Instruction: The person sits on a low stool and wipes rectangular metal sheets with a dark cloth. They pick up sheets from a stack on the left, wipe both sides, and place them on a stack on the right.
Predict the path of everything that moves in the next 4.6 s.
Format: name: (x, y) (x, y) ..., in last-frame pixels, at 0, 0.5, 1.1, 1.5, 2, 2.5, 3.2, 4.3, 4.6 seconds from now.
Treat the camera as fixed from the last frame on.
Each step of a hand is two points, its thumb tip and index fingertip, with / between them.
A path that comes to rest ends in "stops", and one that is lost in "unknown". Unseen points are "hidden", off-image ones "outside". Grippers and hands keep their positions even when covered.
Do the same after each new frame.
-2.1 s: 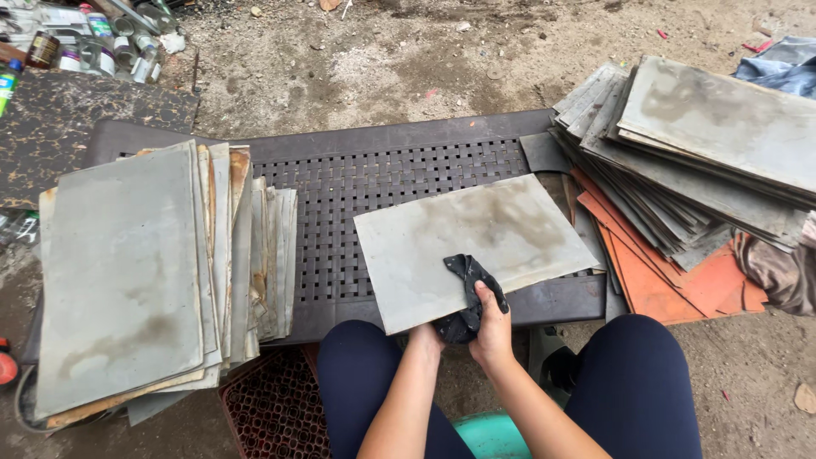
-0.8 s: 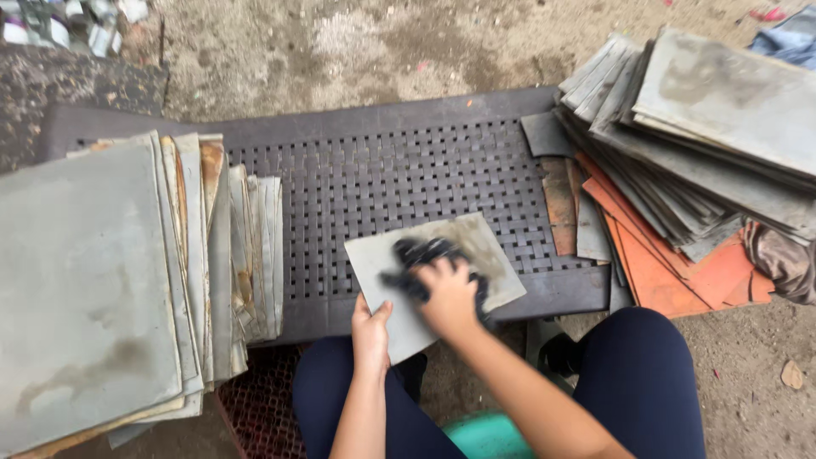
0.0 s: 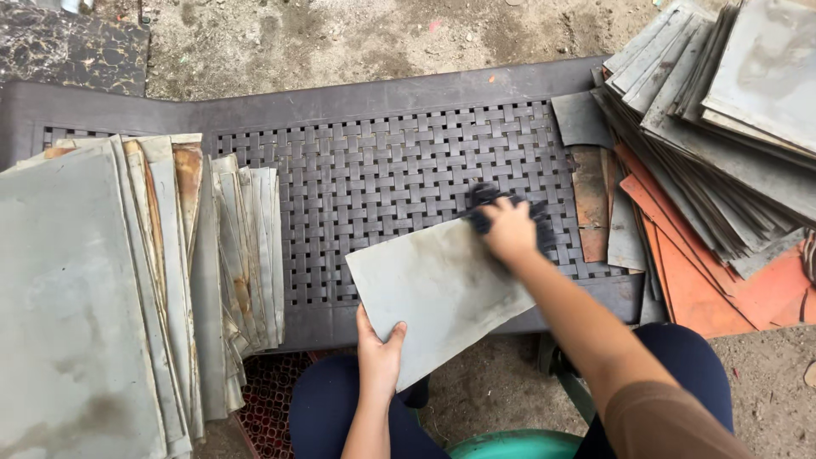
stained grey metal sheet: (436, 291) (442, 271) (445, 263) (443, 264) (442, 266) (444, 266) (447, 271) (452, 255) (456, 254)
black speckled cloth: (505, 217) (433, 285) (446, 290) (565, 259) (482, 257) (532, 234) (523, 200) (429, 250) (476, 292)
left hand: (403, 323)/(374, 297) (346, 300)/(357, 267) (340, 298)/(366, 256) (389, 280)/(358, 257) (400, 302)/(358, 271) (407, 302)/(363, 271) (409, 307)/(365, 278) (391, 284)/(379, 249) (362, 279)/(371, 250)
right hand: (483, 231)/(477, 210) (439, 343)/(395, 313) (436, 346)/(411, 307) (531, 265)/(534, 252) (463, 285)/(451, 254) (498, 230)/(499, 220) (501, 207)/(492, 183) (436, 302)/(389, 279) (491, 356)/(444, 329)

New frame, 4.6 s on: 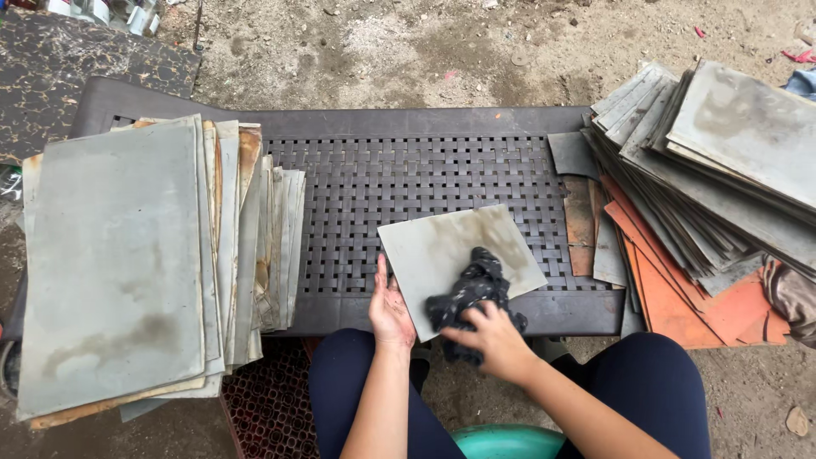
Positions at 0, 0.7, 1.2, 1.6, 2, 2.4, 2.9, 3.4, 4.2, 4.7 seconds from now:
stained grey metal sheet: (459, 263) (460, 231) (497, 179) (488, 217) (447, 266) (436, 288) (455, 280) (422, 239) (498, 220) (498, 210)
black speckled cloth: (474, 301) (506, 300) (531, 216) (522, 211) (484, 271) (486, 270) (526, 280) (575, 241) (575, 194) (580, 171)
left hand: (373, 276)/(382, 254) (465, 264)/(433, 209) (498, 243)/(460, 188) (489, 281)/(461, 216) (438, 298)/(409, 234) (418, 303)/(415, 256) (426, 298)/(421, 236) (356, 309)/(318, 272) (484, 251)/(476, 234) (476, 244)/(470, 237)
right hand: (485, 363)/(442, 331) (505, 308)/(490, 274) (538, 275)/(506, 236) (513, 212)/(505, 170) (468, 251)/(465, 228) (466, 255)/(458, 232) (504, 261)/(494, 241) (563, 219)/(557, 214) (550, 238)/(525, 220) (565, 220)/(546, 195)

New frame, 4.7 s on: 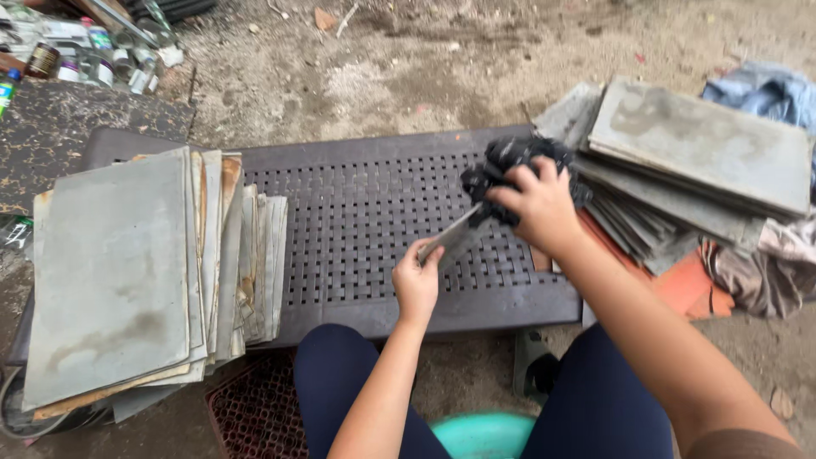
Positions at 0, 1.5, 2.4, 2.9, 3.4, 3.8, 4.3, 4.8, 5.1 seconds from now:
stained grey metal sheet: (464, 222) (354, 269) (106, 270) stops
stained grey metal sheet: (701, 143) (701, 143) (701, 143) (701, 143) (699, 150) (686, 150) (687, 153) (645, 147) (464, 192)
black speckled cloth: (518, 176) (478, 260) (510, 295) (506, 300) (505, 301) (498, 295) (499, 299) (505, 292) (549, 290)
left hand: (439, 248)/(434, 244) (304, 261)/(296, 251) outside (520, 185)/(517, 168) (584, 144)/(564, 133) (558, 132)/(545, 123) (596, 131)/(563, 140) (546, 132)/(543, 132) (374, 221)/(366, 207)
right hand: (513, 220)/(492, 199) (498, 228)/(482, 231) (535, 265)/(517, 267) (527, 272)/(512, 275) (517, 268)/(503, 271) (508, 267)/(497, 269) (509, 265)/(496, 268) (526, 260)/(511, 262) (586, 264)/(572, 259)

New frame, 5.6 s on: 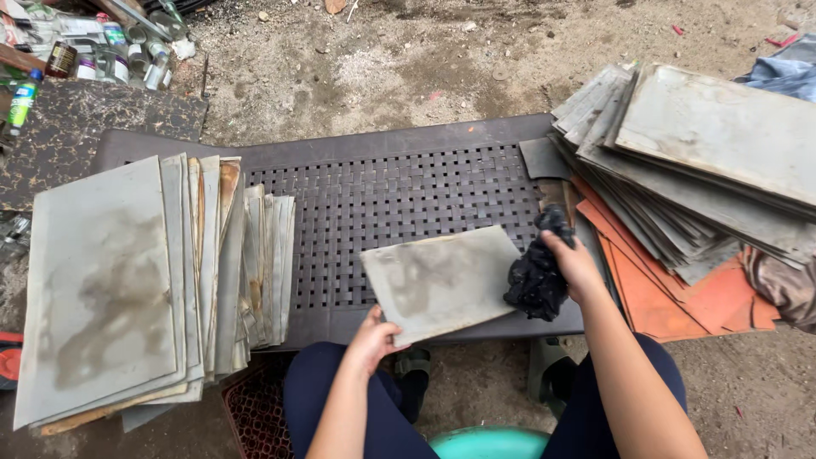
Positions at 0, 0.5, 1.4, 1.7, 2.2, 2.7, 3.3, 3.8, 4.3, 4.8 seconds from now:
stained grey metal sheet: (444, 280) (455, 286) (454, 283) (458, 283) (455, 286) (461, 292) (462, 289) (453, 278) (485, 275) (482, 276)
black speckled cloth: (541, 268) (476, 295) (551, 290) (582, 226) (476, 273) (473, 250) (495, 308) (428, 321) (478, 325) (532, 298)
left hand: (400, 321)/(395, 301) (417, 324)/(400, 300) (415, 322)/(401, 293) (418, 320)/(402, 291) (422, 326)/(408, 299) (427, 350)/(402, 309) (413, 340)/(402, 302) (377, 294)/(407, 292) (412, 294)/(401, 287) (428, 306)/(429, 317)
right hand: (543, 235)/(546, 235) (443, 315)/(444, 290) (541, 293)/(550, 267) (578, 221)/(581, 198) (462, 255)/(475, 236) (461, 256)/(469, 228) (504, 335)/(484, 320) (425, 360)/(402, 329) (483, 341)/(481, 313) (527, 294)/(545, 268)

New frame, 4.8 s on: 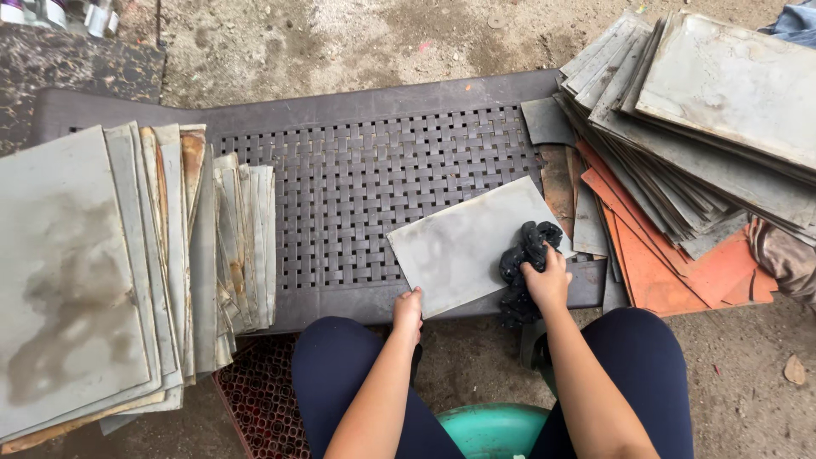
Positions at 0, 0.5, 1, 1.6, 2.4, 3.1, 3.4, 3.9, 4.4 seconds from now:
stained grey metal sheet: (477, 245) (475, 237) (438, 266) (432, 276) (447, 276) (460, 273) (464, 265) (466, 262) (459, 267)
black speckled cloth: (528, 268) (532, 264) (553, 248) (505, 270) (486, 213) (459, 281) (536, 255) (400, 217) (519, 255)
left hand: (421, 277)/(422, 288) (427, 265)/(422, 266) (399, 308)/(395, 286) (392, 304)/(392, 284) (421, 316)/(407, 292) (423, 316)/(405, 287) (433, 308)/(411, 274) (429, 313)/(405, 269) (426, 305)/(402, 267)
right hand: (522, 264)/(542, 236) (527, 260)/(535, 235) (579, 224)/(553, 209) (494, 248)/(511, 231) (480, 236)/(485, 203) (465, 319)/(467, 283) (516, 279)/(525, 247) (400, 236)/(379, 212) (495, 276)/(504, 249)

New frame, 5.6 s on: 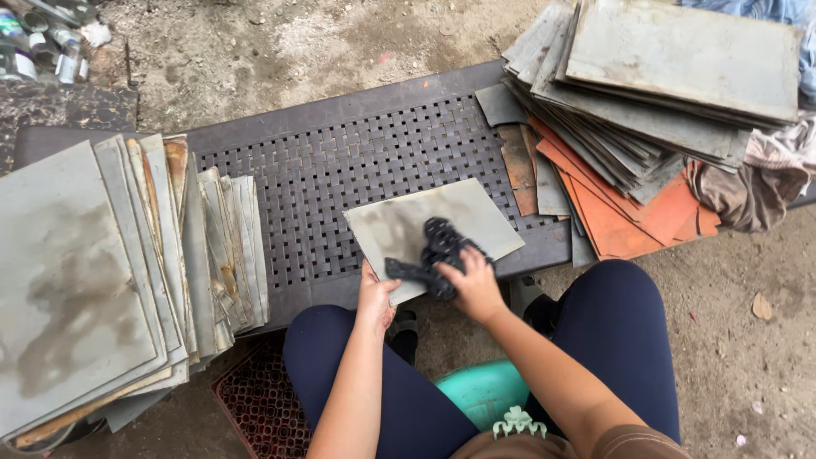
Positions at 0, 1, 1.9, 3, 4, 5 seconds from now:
stained grey metal sheet: (431, 235) (483, 179) (453, 212) (420, 255) (420, 245) (427, 251)
black speckled cloth: (441, 258) (464, 249) (483, 263) (486, 214) (442, 242) (384, 224)
left hand: (398, 282)/(382, 248) (442, 258)/(448, 246) (378, 242)/(373, 228) (380, 281)/(365, 260) (387, 281)/(371, 242) (393, 295)/(367, 255)
right hand: (454, 294)/(436, 260) (481, 222)/(502, 210) (501, 225)/(487, 231) (469, 236)/(472, 218) (429, 266)/(431, 250) (391, 255)/(378, 238)

